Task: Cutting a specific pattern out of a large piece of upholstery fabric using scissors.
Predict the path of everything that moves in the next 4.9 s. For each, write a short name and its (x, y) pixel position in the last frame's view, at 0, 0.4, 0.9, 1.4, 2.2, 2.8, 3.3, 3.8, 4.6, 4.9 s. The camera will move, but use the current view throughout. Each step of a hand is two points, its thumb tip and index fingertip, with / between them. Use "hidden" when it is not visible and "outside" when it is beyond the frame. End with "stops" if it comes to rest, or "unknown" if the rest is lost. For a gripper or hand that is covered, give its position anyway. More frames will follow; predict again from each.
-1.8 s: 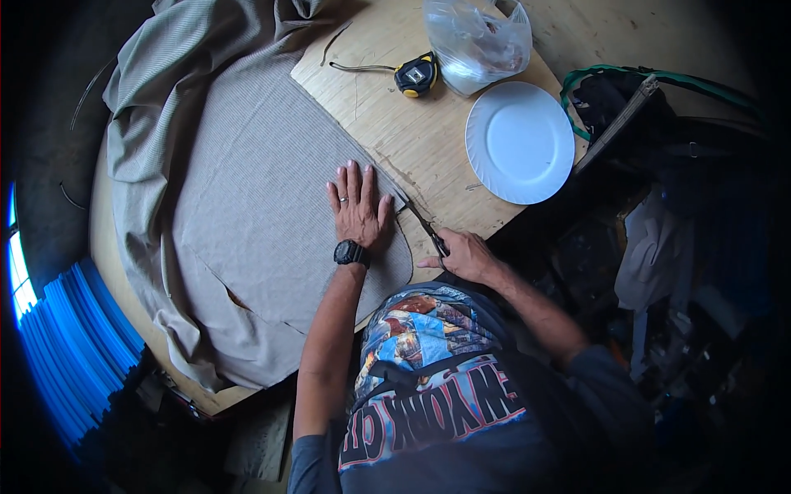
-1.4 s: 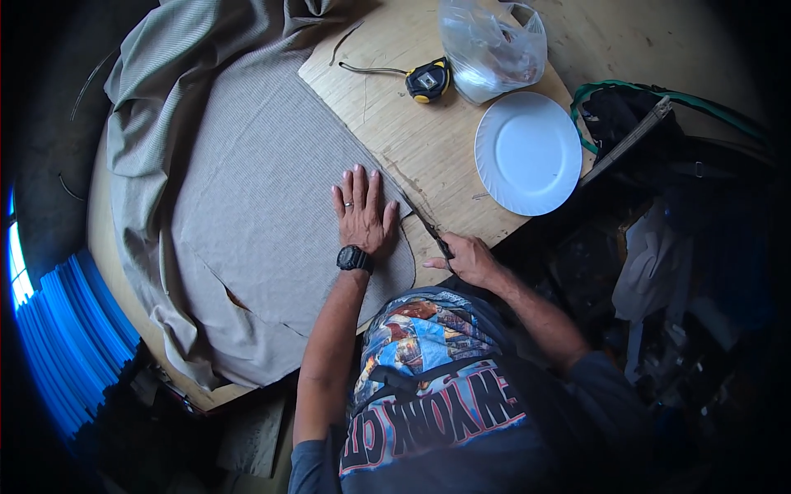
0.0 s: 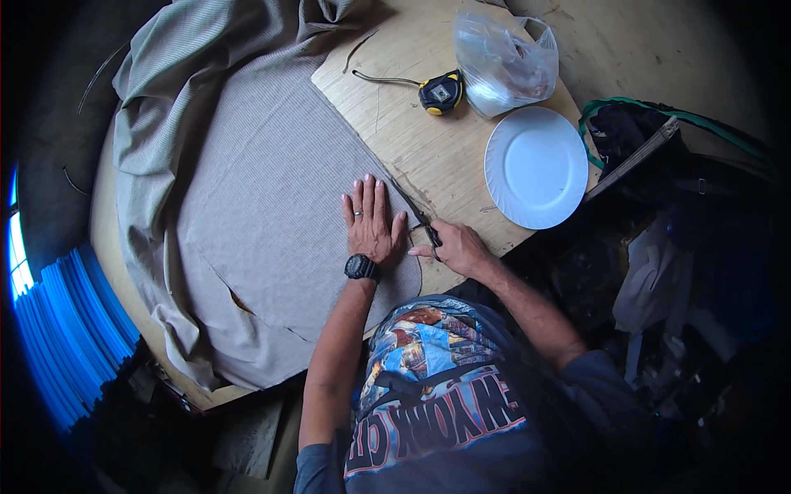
black metal scissors: (421, 219) (417, 212) (435, 178) (370, 128) (342, 108) (341, 56) (331, 59) (328, 61) (315, 73) (313, 75)
right hand: (413, 252)/(439, 238) (410, 246)/(435, 232) (429, 217)/(451, 209) (369, 155)/(396, 155) (331, 131)/(356, 132) (377, 65)/(372, 36) (365, 61)/(364, 40) (364, 56)/(354, 30) (349, 69)/(343, 45) (346, 71)/(341, 44)

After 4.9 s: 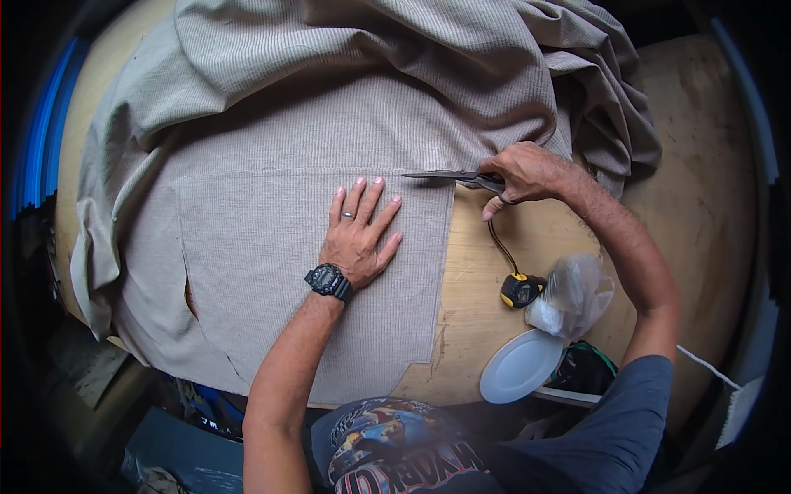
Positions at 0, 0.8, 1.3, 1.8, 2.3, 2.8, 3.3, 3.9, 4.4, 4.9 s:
black metal scissors: (460, 177) (443, 172) (424, 170) (391, 171) (372, 166) (355, 165) (331, 167) (302, 165) (281, 164) (255, 167)
right hand: (493, 218)/(506, 181) (475, 215)/(487, 177) (454, 211)/(462, 172) (425, 210)/(429, 167) (404, 197)/(406, 159) (381, 202)/(384, 160) (358, 197)/(367, 161) (320, 202)/(339, 159) (302, 201)/(316, 159) (272, 205)/(291, 159)

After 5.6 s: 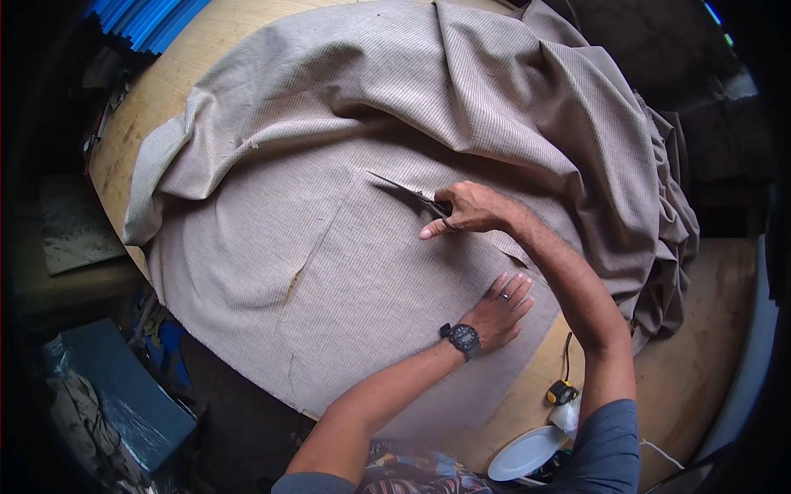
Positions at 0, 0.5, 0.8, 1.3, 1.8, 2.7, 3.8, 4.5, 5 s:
black metal scissors: (420, 198) (411, 187) (407, 183) (406, 181) (402, 170) (400, 169) (440, 200) (482, 438) (480, 437)
right hand: (425, 239)/(456, 221) (419, 225)/(445, 211) (416, 221)/(442, 206) (414, 217)/(441, 206) (418, 219)/(439, 179) (424, 207)/(439, 171) (448, 255)/(480, 219) (454, 457)/(477, 453) (460, 454)/(481, 449)

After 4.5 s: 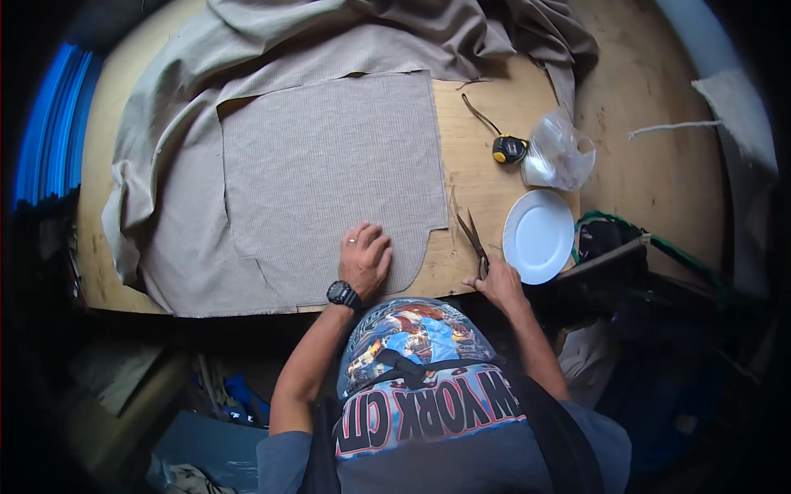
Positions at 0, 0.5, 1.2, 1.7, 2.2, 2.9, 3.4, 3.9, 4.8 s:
beige fabric pattern panel: (331, 179) (326, 172) (323, 169) (193, 223) (213, 189) (242, 199) (302, 178) (295, 183) (295, 183)
beige fabric pattern panel: hidden hidden hidden (342, 193) (295, 195) (359, 287) (441, 428) (466, 408) (478, 352)
beige ribbed fabric piece: hidden hidden hidden hidden hidden (575, 369) (575, 369) (575, 369) (583, 384)
left hand: (388, 249)/(385, 233) (419, 235)/(413, 231) (407, 226)/(401, 226) (117, 308)/(121, 288) (175, 279)/(179, 272) (239, 175)/(237, 167) (344, 238)/(342, 233) (447, 425)/(487, 413) (478, 370)/(472, 360)
right hand: (467, 281)/(490, 266) (470, 275)/(488, 258) (471, 273)/(485, 258) (434, 201)/(450, 180) (347, 204)/(353, 195) (367, 329)/(372, 314) (446, 444)/(452, 423) (452, 412)/(453, 403) (582, 377)/(579, 374)

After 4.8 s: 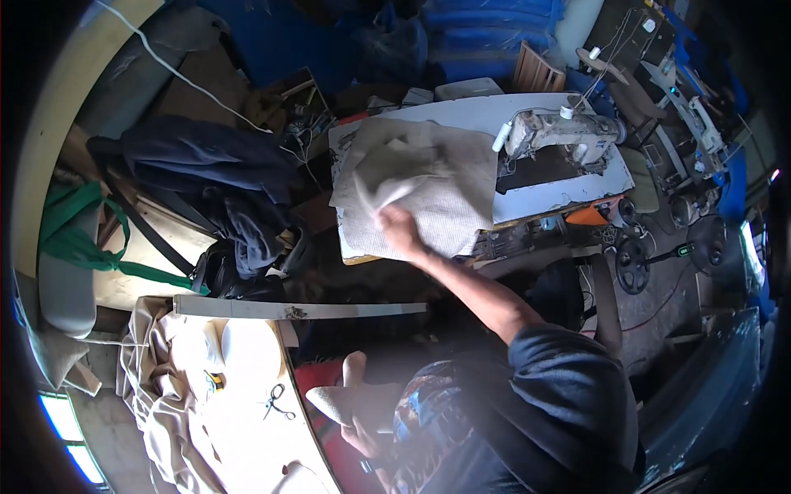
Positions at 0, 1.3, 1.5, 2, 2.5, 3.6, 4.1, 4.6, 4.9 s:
large beige upholstery fabric: (167, 408) (167, 408) (167, 408) (167, 408) (167, 408) (167, 408) (167, 408) (167, 408) outside
beige fabric pattern panel: (297, 480) (297, 480) (297, 480) (297, 480) (297, 480) (297, 480) (297, 480) (268, 451) (249, 423)
beige fabric pattern panel: (352, 395) (346, 373) (350, 371) (344, 356) (393, 319) hidden hidden hidden hidden
beige ribbed fabric piece: (414, 185) (375, 277) (350, 301) (405, 330) hidden hidden hidden hidden hidden
smaller beige ribbed fabric piece: hidden (429, 199) (429, 199) (430, 232) (383, 200) hidden hidden hidden hidden
left hand: (352, 410)/(355, 407) (351, 381)/(360, 367) (374, 376)/(378, 377) (373, 366)/(373, 358) (439, 312)/(394, 278) (393, 481)/(385, 475) outside outside outside
right hand: (378, 222)/(379, 225) (378, 383)/(373, 390) (420, 304)/(424, 304) (421, 279)/(416, 279) (445, 188)/(443, 181) (361, 431)/(358, 429) outside (221, 431)/(219, 429) (220, 412)/(207, 405)

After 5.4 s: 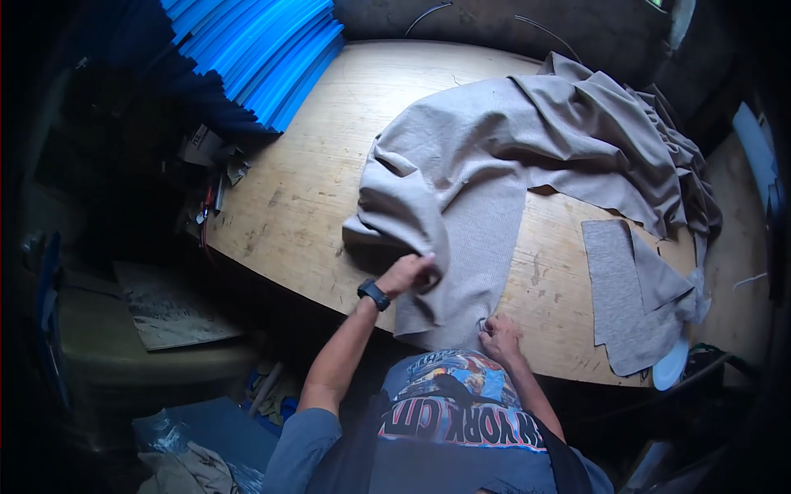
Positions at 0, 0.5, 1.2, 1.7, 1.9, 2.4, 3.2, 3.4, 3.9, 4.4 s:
large beige upholstery fabric: (494, 148) (527, 227) (504, 73) (518, 214) (514, 229) (531, 209) (561, 237) (486, 189) (477, 184) (454, 223)
left hand: (424, 256)/(428, 269) (385, 253)/(387, 259) (133, 87)/(144, 77) (307, 309)/(306, 304) (308, 270)/(301, 276) (446, 130)/(436, 129) (409, 191)/(413, 201) (307, 17)/(294, 20) (375, 183)/(354, 171) (369, 133)/(355, 120)
right hand: (485, 335)/(491, 328) (619, 402)/(620, 388) unknown

